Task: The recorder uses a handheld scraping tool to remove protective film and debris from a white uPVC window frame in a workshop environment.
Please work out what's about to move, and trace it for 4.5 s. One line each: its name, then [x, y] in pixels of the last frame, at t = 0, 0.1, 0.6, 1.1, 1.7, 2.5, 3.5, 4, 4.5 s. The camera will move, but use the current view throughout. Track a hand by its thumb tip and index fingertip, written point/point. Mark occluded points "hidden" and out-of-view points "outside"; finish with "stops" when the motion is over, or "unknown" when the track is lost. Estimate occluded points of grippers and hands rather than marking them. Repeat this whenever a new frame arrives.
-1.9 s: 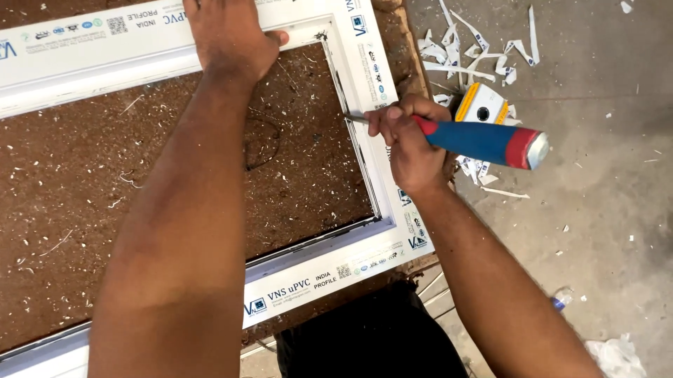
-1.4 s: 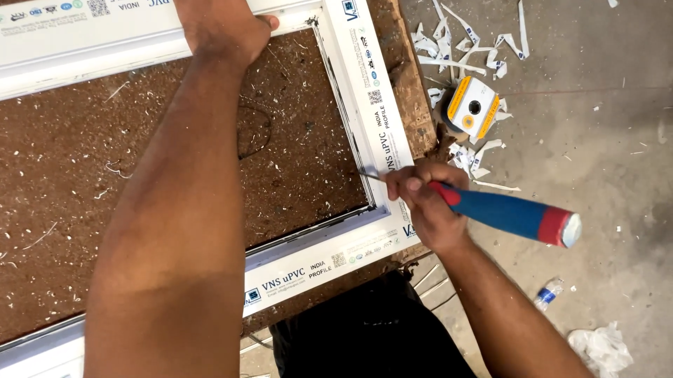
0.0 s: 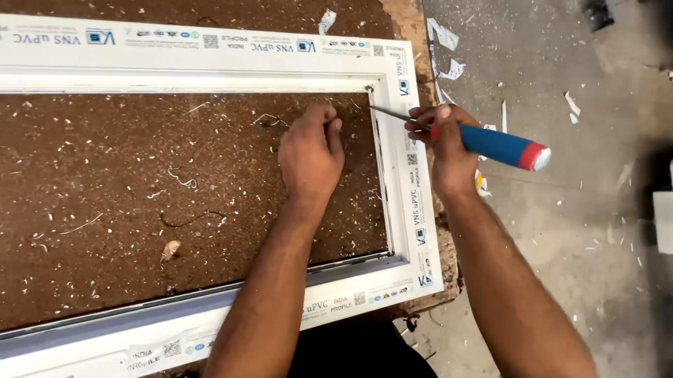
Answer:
chisel with blue and red handle: [459, 135] [453, 126] [468, 93] [468, 131] [468, 180] [474, 268] [528, 273] [489, 266] [479, 294]
left hand: [337, 125]/[337, 125] [327, 115]/[322, 107] [343, 118]/[320, 85] [347, 123]/[326, 90] [352, 133]/[333, 96] [370, 160]/[361, 138] [387, 222]/[388, 222] [391, 180]/[391, 159] [389, 188]/[390, 156]
right hand: [446, 110]/[425, 121] [438, 101]/[424, 112] [422, 77]/[419, 96] [421, 105]/[424, 127] [427, 152]/[429, 177] [423, 232]/[432, 254] [475, 233]/[471, 254] [437, 227]/[441, 247] [428, 248]/[439, 274]

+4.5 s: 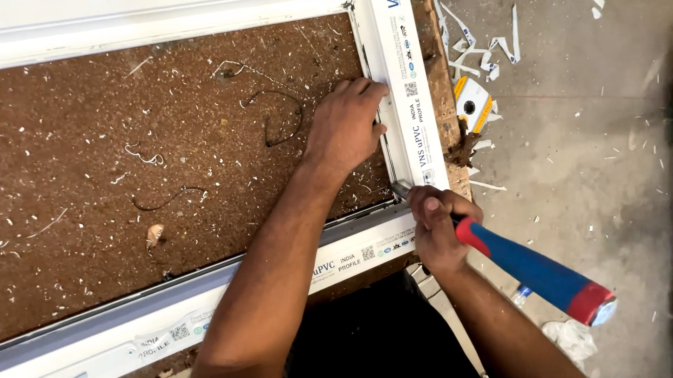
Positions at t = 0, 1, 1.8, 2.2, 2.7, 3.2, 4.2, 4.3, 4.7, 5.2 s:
chisel with blue and red handle: [490, 244] [567, 262] [584, 251] [544, 58] [443, 16] [352, 44] [375, 139] [377, 155] [442, 162] [411, 57]
left hand: [386, 130]/[385, 90] [379, 204]/[391, 183] [388, 195]/[385, 192] [324, 48]/[312, 18] [266, 2]/outside outside outside outside [314, 16]/outside [301, 1]/outside
right hand: [432, 197]/[444, 224] [500, 225]/[506, 253] [580, 244]/[559, 252] [543, 35]/[509, 35] outside [311, 21]/[324, 22] [349, 130]/[371, 139] [351, 152]/[373, 157] [444, 166]/[437, 172] [383, 28]/[387, 39]

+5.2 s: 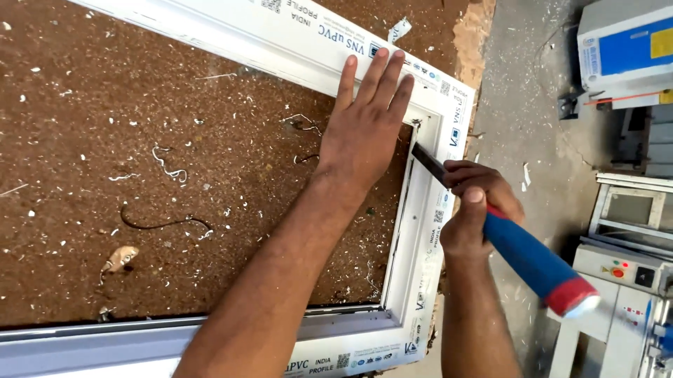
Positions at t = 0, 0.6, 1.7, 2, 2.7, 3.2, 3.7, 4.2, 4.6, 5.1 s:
chisel with blue and red handle: [494, 220] [470, 192] [417, 357] outside [481, 370] [471, 249] [466, 210] [460, 265] [455, 250] [468, 212]
left hand: [382, 116]/[409, 75] [380, 109]/[406, 80] [401, 133]/[413, 92] [402, 146]/[406, 100] [388, 252]/[394, 208] [391, 236]/[399, 187] [390, 245]/[401, 188] [371, 225]/[400, 192] [372, 222]/[398, 191] [380, 222]/[403, 192]
right hand: [486, 192]/[465, 190] [439, 155]/[432, 164] [393, 329]/[405, 343] outside [488, 354]/[461, 331] [455, 225]/[449, 225] [443, 203]/[436, 207] [428, 259]/[428, 254] [427, 243]/[423, 242] [441, 196]/[437, 212]

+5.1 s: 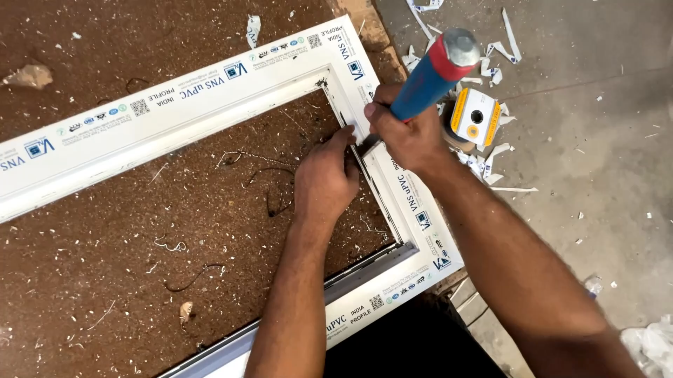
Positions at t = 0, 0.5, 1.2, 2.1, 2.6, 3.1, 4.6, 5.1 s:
chisel with blue and red handle: [408, 105] [432, 127] [545, 198] [479, 194] [467, 214] [461, 216] [346, 119] [298, 160]
thin black rubber strip: hidden hidden [362, 170] [366, 173] [361, 203] [348, 215] hidden hidden
left hand: [348, 163]/[350, 125] [358, 164]/[346, 123] [344, 154]/[353, 151] [353, 162]/[358, 164] [364, 188]/[371, 193] [351, 207]/[359, 206] [236, 113]/[189, 94] unknown
right hand: [370, 109]/[380, 125] [387, 122]/[393, 133] [531, 181]/[514, 202] [438, 172]/[440, 173] [420, 197]/[427, 198] [416, 200]/[421, 201] [302, 114]/[319, 117] [269, 150]/[291, 149]

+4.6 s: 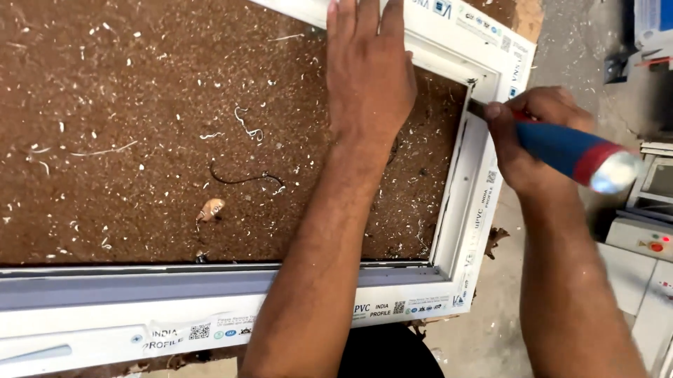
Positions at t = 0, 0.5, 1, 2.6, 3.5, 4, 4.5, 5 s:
chisel with blue and red handle: [538, 139] [445, 142] [429, 209] outside outside [607, 272] [530, 173] [602, 77]
right hand: [492, 104]/[500, 118] [419, 112]/[447, 127] [412, 159]/[433, 181] [591, 350]/[573, 352] outside/[619, 367] [609, 255]/[566, 237] [506, 151]/[511, 149] [568, 56]/[545, 81]

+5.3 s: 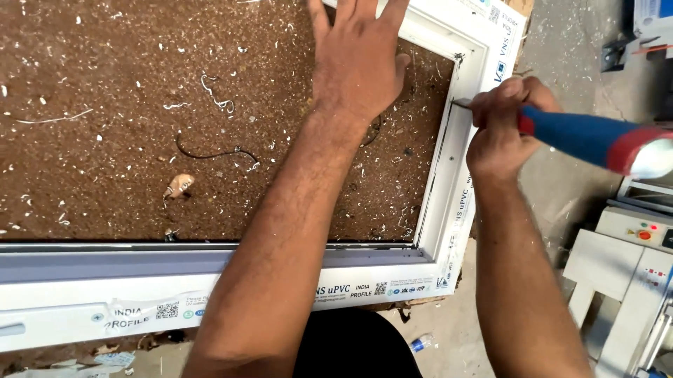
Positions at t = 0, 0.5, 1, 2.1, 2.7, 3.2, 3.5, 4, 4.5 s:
chisel with blue and red handle: [547, 126] [496, 231] [498, 326] [578, 80] [560, 142] [551, 189] [542, 220] [525, 278] [508, 332]
left hand: [404, 56]/outside [404, 53]/outside [409, 58]/outside [412, 61]/outside [414, 60]/outside [415, 59]/outside [412, 61]/outside [409, 59]/outside [436, 71]/[432, 34]
right hand: [516, 81]/[504, 114] [465, 189]/[468, 208] [462, 284]/[462, 296] [541, 47]/[525, 70] [512, 109]/[504, 132] [501, 156]/[496, 173] [495, 191]/[491, 205] [476, 248]/[476, 253] [458, 294]/[464, 299]

